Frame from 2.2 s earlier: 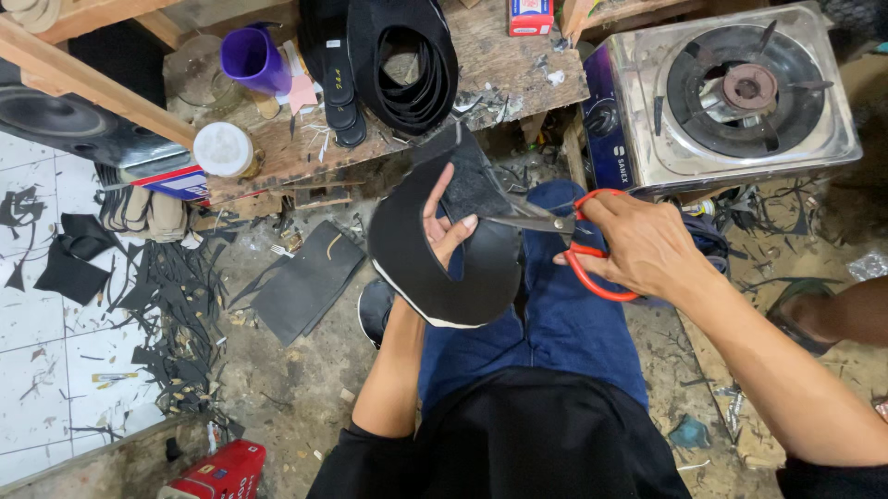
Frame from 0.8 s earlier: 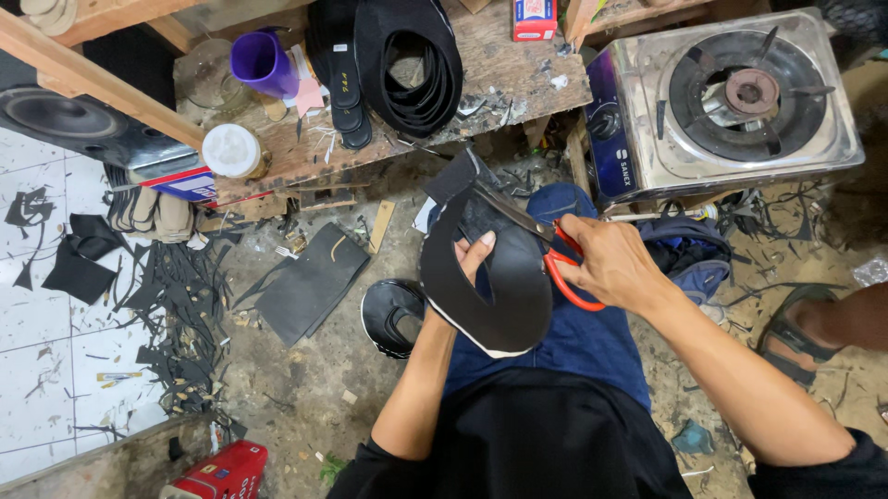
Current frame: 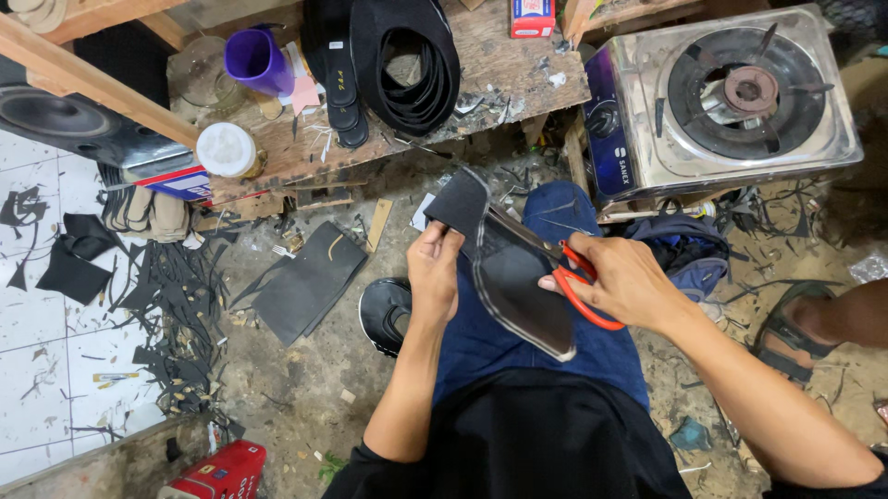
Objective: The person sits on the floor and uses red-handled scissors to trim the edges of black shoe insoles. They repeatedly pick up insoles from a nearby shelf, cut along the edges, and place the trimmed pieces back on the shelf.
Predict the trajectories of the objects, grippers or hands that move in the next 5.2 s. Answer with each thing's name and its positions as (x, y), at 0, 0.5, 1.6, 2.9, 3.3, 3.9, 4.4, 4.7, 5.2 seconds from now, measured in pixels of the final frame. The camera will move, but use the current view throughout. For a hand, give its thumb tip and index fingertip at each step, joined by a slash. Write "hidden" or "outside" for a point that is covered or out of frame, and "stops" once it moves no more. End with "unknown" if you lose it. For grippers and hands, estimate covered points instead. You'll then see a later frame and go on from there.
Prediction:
red-handled scissors: (554, 255) (548, 251) (536, 239) (546, 215) (543, 213) (553, 222) (539, 227) (551, 219) (574, 199)
black oval shoe piece with opening: (502, 263) (485, 257) (478, 270) (470, 214) (438, 207) (424, 210) (425, 214) (421, 213) (490, 241)
left hand: (461, 233)/(463, 213) (465, 229)/(460, 216) (472, 228)/(473, 209) (468, 235)/(471, 198) (471, 234)/(465, 191) (471, 237)/(464, 190) (472, 238)/(462, 192) (476, 236)/(454, 187) (467, 239)/(458, 206)
right hand: (545, 285)/(593, 269) (539, 282)/(582, 263) (522, 259)/(568, 249) (542, 248)/(581, 217) (532, 250)/(567, 204) (534, 246)/(575, 233) (523, 251)/(565, 242) (536, 242)/(568, 240) (574, 212)/(554, 222)

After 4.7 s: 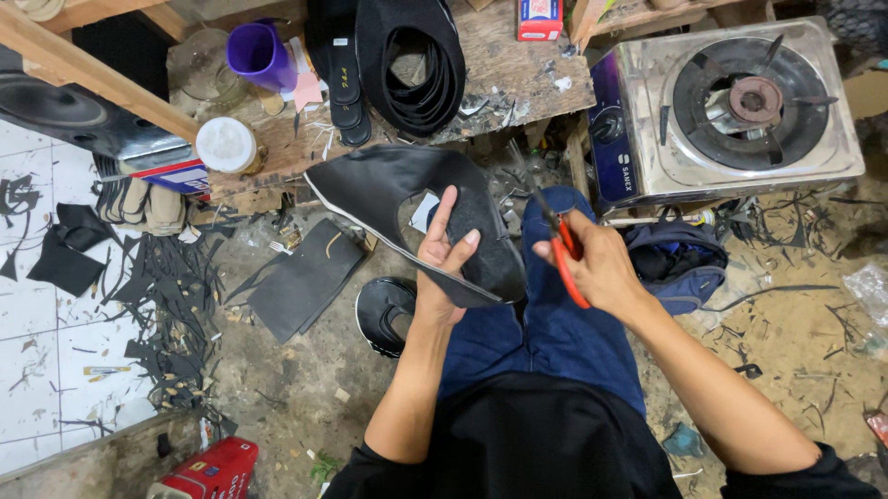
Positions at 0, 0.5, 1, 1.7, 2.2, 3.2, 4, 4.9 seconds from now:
red-handled scissors: (554, 225) (579, 206) (665, 140) (591, 222) (587, 219) (549, 197) (555, 192) (561, 192)
black oval shoe piece with opening: (423, 215) (491, 245) (562, 219) (407, 46) stops
left hand: (478, 240)/(457, 190) (469, 242)/(460, 209) (505, 303)/(488, 291) (441, 122)/(422, 111) (488, 241)/(474, 210) (443, 252)/(433, 257) (419, 308)/(408, 316) (446, 304)/(421, 315)
right hand: (538, 248)/(570, 247) (579, 220)/(557, 229) (611, 158)/(630, 151) (554, 234)/(559, 229) (552, 233)/(558, 229) (539, 205)/(537, 208) (547, 199)/(539, 203) (553, 199)/(545, 203)

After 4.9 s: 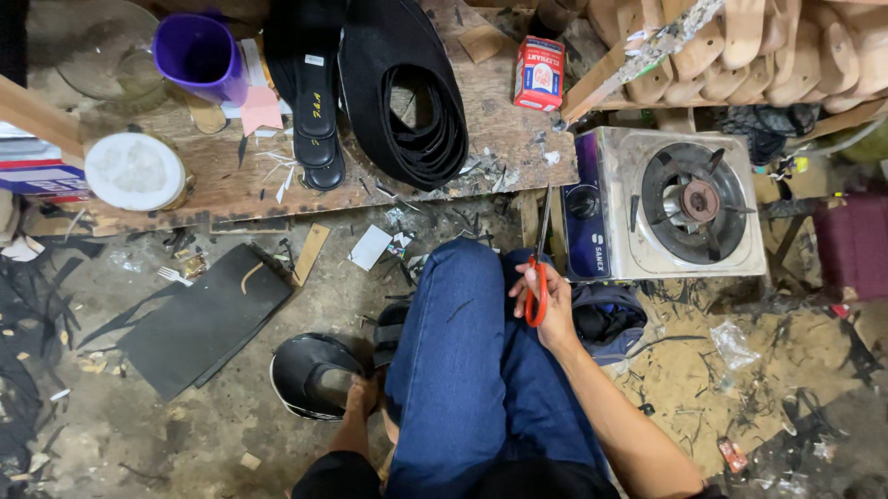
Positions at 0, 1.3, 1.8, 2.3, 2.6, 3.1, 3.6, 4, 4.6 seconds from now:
red-handled scissors: (537, 262) (531, 261) (528, 260) (540, 269) (614, 295) (706, 336) (578, 340) (593, 347) (600, 345)
black oval shoe piece with opening: (316, 374) (324, 370) (328, 371) (379, 335) (519, 302) (467, 260) (528, 325) (506, 321) (515, 344)
left hand: (389, 355)/(356, 362) (357, 356)/(341, 369) (290, 361)/(285, 370) (287, 391)/(309, 384) (398, 314)/(422, 299) (468, 314)/(471, 265) (517, 325)/(484, 256) (505, 322)/(475, 256) (506, 327)/(485, 264)
right hand: (531, 270)/(518, 269) (526, 270)/(514, 268) (522, 268)/(510, 266) (524, 278)/(519, 278) (557, 315)/(573, 281) (669, 355)/(649, 325) (567, 370)/(590, 354) (583, 386)/(613, 342) (596, 384)/(626, 334)

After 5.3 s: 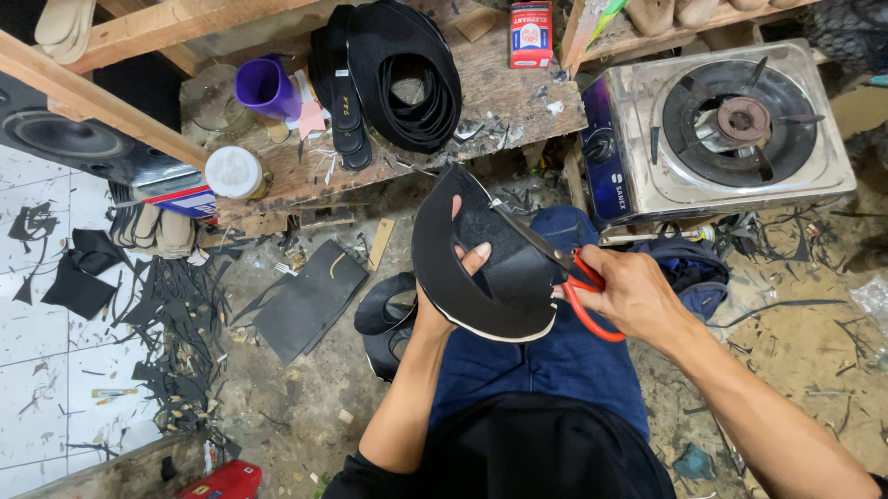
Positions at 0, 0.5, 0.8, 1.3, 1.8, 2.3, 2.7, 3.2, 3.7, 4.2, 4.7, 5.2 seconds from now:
red-handled scissors: (569, 265) (567, 261) (567, 261) (566, 260) (566, 258) (557, 254) (554, 256) (551, 255) (550, 256) (560, 244) (564, 237) (561, 275)
black oval shoe piece with opening: (481, 259) (445, 288) (476, 271) (478, 240) (481, 252) (492, 279) (488, 281) (477, 284) (480, 288) (431, 239) (444, 212) (444, 286)
left hand: (484, 251)/(455, 203) (477, 243)/(456, 202) (466, 239)/(448, 204) (478, 237)/(448, 200) (481, 242)/(448, 203) (488, 243)/(466, 208) (489, 244)/(466, 211) (495, 247)/(473, 210) (497, 249)/(472, 211) (479, 240)/(462, 202) (489, 251)/(479, 205) (476, 233)/(460, 198)
right hand: (559, 291)/(599, 276) (557, 299)/(598, 270) (558, 300)/(595, 266) (559, 298)/(596, 267) (564, 294)/(596, 263) (564, 287)/(585, 254) (562, 290)/(582, 256) (557, 286)/(584, 264) (555, 286)/(582, 266) (552, 281)/(588, 239) (560, 271)/(593, 233) (553, 296)/(570, 303)

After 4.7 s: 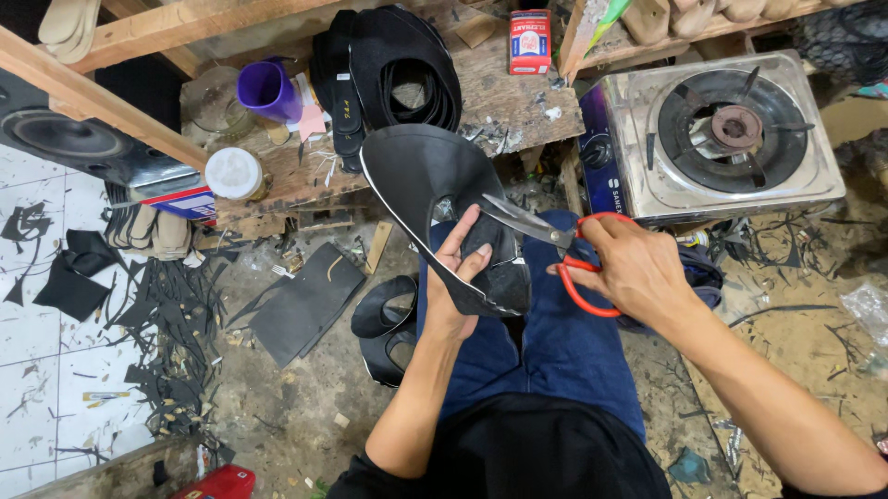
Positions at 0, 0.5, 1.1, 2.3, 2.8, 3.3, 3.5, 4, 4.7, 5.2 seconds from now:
red-handled scissors: (562, 240) (559, 277) (551, 286) (552, 278) (553, 278) (555, 274) (552, 280) (576, 288) (574, 275) (563, 268)
black oval shoe piece with opening: (444, 215) (444, 287) (474, 278) (497, 294) (458, 280) (426, 224) (415, 223) (449, 286) (481, 265) (509, 281)
left hand: (488, 253)/(478, 208) (475, 235)/(460, 201) (467, 224)/(454, 197) (496, 237)/(486, 207) (497, 241)/(489, 208) (457, 227)/(480, 213) (478, 240)/(479, 213) (476, 248)/(450, 204) (483, 249)/(455, 194) (505, 255)/(478, 204)
right hand: (558, 274)/(591, 236) (551, 299)/(568, 306) (540, 314)/(577, 314) (543, 303)/(563, 291) (540, 301)/(565, 299) (544, 290)/(554, 303) (541, 297)/(557, 307) (563, 320)/(601, 302) (565, 313)/(604, 274) (559, 302)/(588, 268)

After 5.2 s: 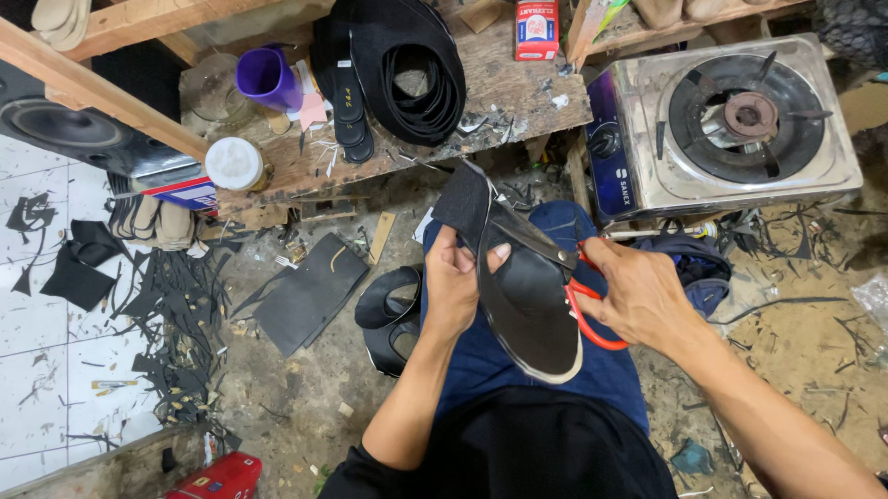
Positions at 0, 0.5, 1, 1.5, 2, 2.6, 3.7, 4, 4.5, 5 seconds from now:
red-handled scissors: (569, 261) (570, 262) (577, 246) (668, 194) (674, 179) (569, 265) (587, 252) (654, 208) (570, 268) (569, 271)
black oval shoe piece with opening: (513, 274) (519, 277) (499, 272) (547, 212) (560, 220) (497, 207) (492, 198) (531, 232) (461, 205) (457, 204)
left hand: (509, 248)/(483, 196) (509, 253)/(487, 207) (499, 253)/(478, 210) (457, 248)/(461, 208) (501, 261)/(488, 230) (518, 242)/(504, 192) (510, 245)/(508, 208) (538, 271)/(538, 229) (497, 226)/(473, 178) (496, 229)/(473, 177)
right hand: (564, 295)/(594, 261) (568, 293)/(594, 266) (564, 265)/(589, 276) (607, 229)/(619, 197) (604, 216)/(625, 202) (562, 293)/(559, 297) (579, 267)/(570, 283) (584, 239)/(606, 227) (569, 286)/(552, 291) (570, 291)/(569, 310)

